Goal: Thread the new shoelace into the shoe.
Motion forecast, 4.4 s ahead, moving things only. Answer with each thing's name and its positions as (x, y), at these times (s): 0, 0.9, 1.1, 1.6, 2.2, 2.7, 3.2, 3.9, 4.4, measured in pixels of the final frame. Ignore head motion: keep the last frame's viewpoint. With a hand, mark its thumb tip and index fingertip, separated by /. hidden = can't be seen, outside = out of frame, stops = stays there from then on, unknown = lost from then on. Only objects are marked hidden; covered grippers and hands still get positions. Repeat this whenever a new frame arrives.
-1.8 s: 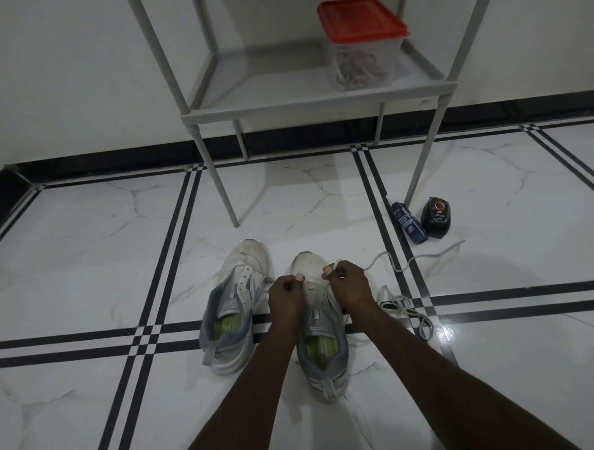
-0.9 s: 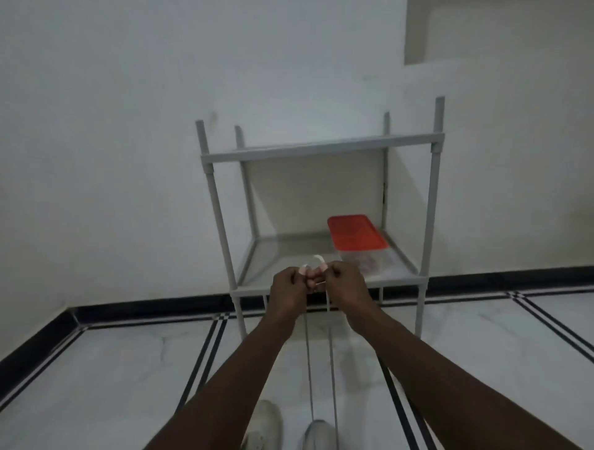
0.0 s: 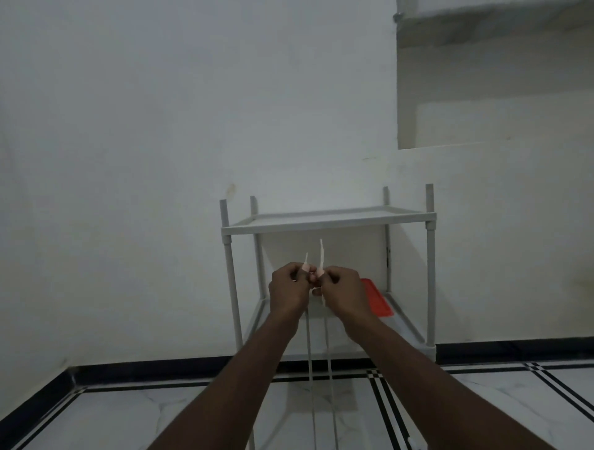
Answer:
white shoelace: (327, 325) (316, 326) (316, 323) (315, 319) (316, 325) outside outside outside outside
left hand: (305, 264)/(316, 269) (307, 254)/(308, 251) (307, 251)/(307, 249) (308, 249)/(307, 247) (307, 256)/(308, 254) (318, 420)/(321, 422) outside outside outside
right hand: (322, 271)/(312, 278) (309, 256)/(305, 260) (306, 252)/(303, 260) (307, 254)/(303, 260) (308, 259)/(306, 262) (328, 426)/(330, 434) outside outside outside

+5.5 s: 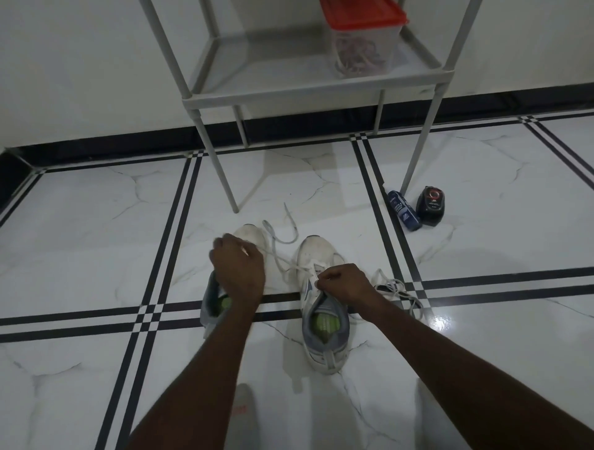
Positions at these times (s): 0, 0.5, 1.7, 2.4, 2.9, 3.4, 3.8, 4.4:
white shoelace: (283, 262) (276, 254) (278, 254) (276, 245) (282, 245) (286, 260) (309, 274) (303, 268)
left hand: (247, 244)/(245, 247) (304, 275)/(301, 278) (301, 277)/(295, 273) (250, 215)/(250, 239) (274, 240)/(275, 261) (271, 237)/(270, 247) (317, 275)/(308, 278) (300, 264)/(296, 271)
right hand: (317, 284)/(315, 283) (318, 280)/(319, 281) (316, 279)/(317, 281) (300, 239)/(297, 249) (301, 242)/(293, 248) (315, 250)/(316, 251) (315, 276)/(328, 282) (320, 280)/(333, 278)

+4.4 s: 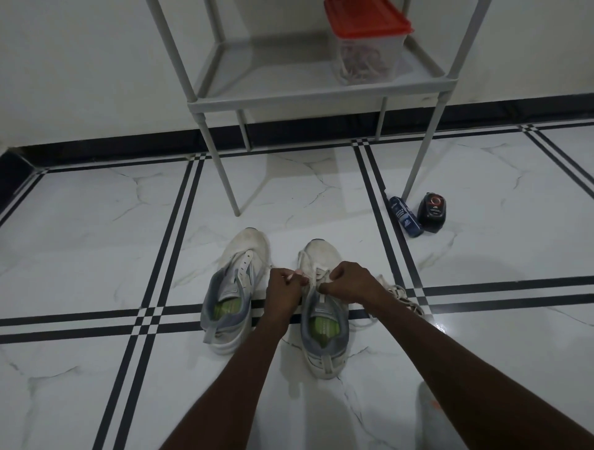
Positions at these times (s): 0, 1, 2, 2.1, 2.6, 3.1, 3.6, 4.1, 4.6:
white shoelace: (304, 273) (304, 272) (314, 268) (318, 271) (313, 270) (312, 270) (288, 268) (292, 241) (283, 243)
left hand: (301, 268)/(297, 275) (299, 269)/(302, 281) (304, 280)/(304, 268) (312, 271)/(306, 270) (308, 267)/(302, 278) (305, 267)/(300, 274) (258, 248)/(264, 245) (279, 225)/(278, 234) (288, 223)/(285, 225)
right hand: (321, 285)/(334, 283) (322, 286)/(337, 275) (329, 279)/(329, 270) (339, 282)/(329, 276) (336, 280)/(328, 274) (333, 280)/(326, 272) (328, 253)/(327, 252) (311, 228)/(306, 232) (290, 233)/(285, 232)

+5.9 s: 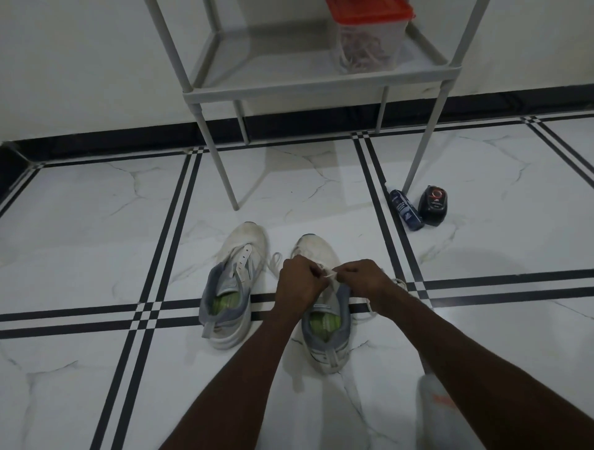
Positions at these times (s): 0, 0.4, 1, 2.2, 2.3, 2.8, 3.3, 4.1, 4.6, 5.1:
white shoelace: (327, 274) (326, 273) (323, 272) (324, 273) (323, 271) (325, 270) (352, 269) (328, 272) (358, 268) (317, 268)
left hand: (325, 280)/(323, 284) (319, 273)/(318, 279) (318, 266)/(321, 272) (320, 267)/(313, 269) (319, 267)/(312, 269) (336, 271)/(330, 287) (329, 278)/(325, 295) (323, 273)/(323, 288) (322, 279)/(321, 287) (309, 266)/(298, 264)
right hand: (340, 278)/(332, 275) (337, 278)/(332, 276) (335, 277)/(332, 276) (331, 275)/(331, 276) (329, 269)/(330, 277) (331, 266)/(333, 281) (363, 248)/(362, 241) (332, 279)/(330, 275) (385, 250)/(396, 232) (332, 273)/(334, 278)

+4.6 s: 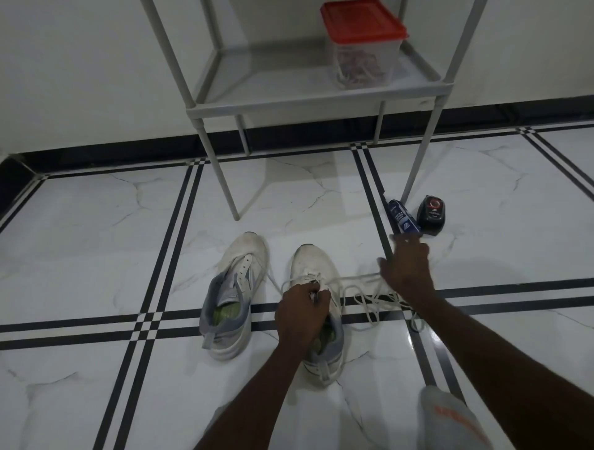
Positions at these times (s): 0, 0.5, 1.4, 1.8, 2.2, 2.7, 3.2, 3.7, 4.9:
white shoelace: (357, 277) (317, 278) (342, 289) (333, 285) (335, 286) (336, 259) (334, 260) (328, 268) (314, 276)
left hand: (322, 288)/(320, 296) (308, 275)/(298, 274) (322, 288)/(320, 302) (321, 286)/(319, 299) (321, 283)/(318, 289) (304, 259)/(296, 245) (332, 267)/(332, 258) (314, 248)/(316, 252) (293, 255)/(292, 258)
right hand: (384, 259)/(394, 242) (331, 282)/(333, 287) (347, 280)/(354, 292) (335, 287)/(333, 286) (337, 285)/(338, 291) (339, 249)/(347, 254) (332, 250)/(339, 255) (331, 251)/(338, 256) (317, 275)/(309, 274)

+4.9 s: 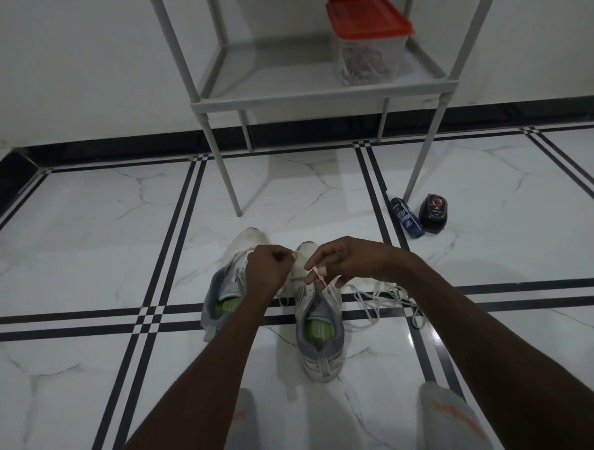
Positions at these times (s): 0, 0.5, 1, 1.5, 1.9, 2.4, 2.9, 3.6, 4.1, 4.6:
white shoelace: (316, 272) (313, 271) (318, 273) (312, 275) (308, 275) (307, 273) (281, 272) (274, 272) (293, 272) (316, 272)
left hand: (295, 251)/(294, 254) (310, 273)/(299, 278) (320, 293)/(311, 289) (308, 282)/(311, 281) (313, 279)/(313, 280) (310, 275)/(309, 282) (231, 245)/(231, 243) (234, 248)/(229, 236) (269, 269)/(266, 259) (305, 278)/(310, 277)
right hand: (319, 270)/(312, 270) (321, 269)/(327, 271) (326, 271)/(327, 273) (324, 279)/(322, 281) (315, 282)/(313, 285) (313, 268)/(325, 282) (322, 285)/(325, 295) (321, 284)/(321, 289) stops

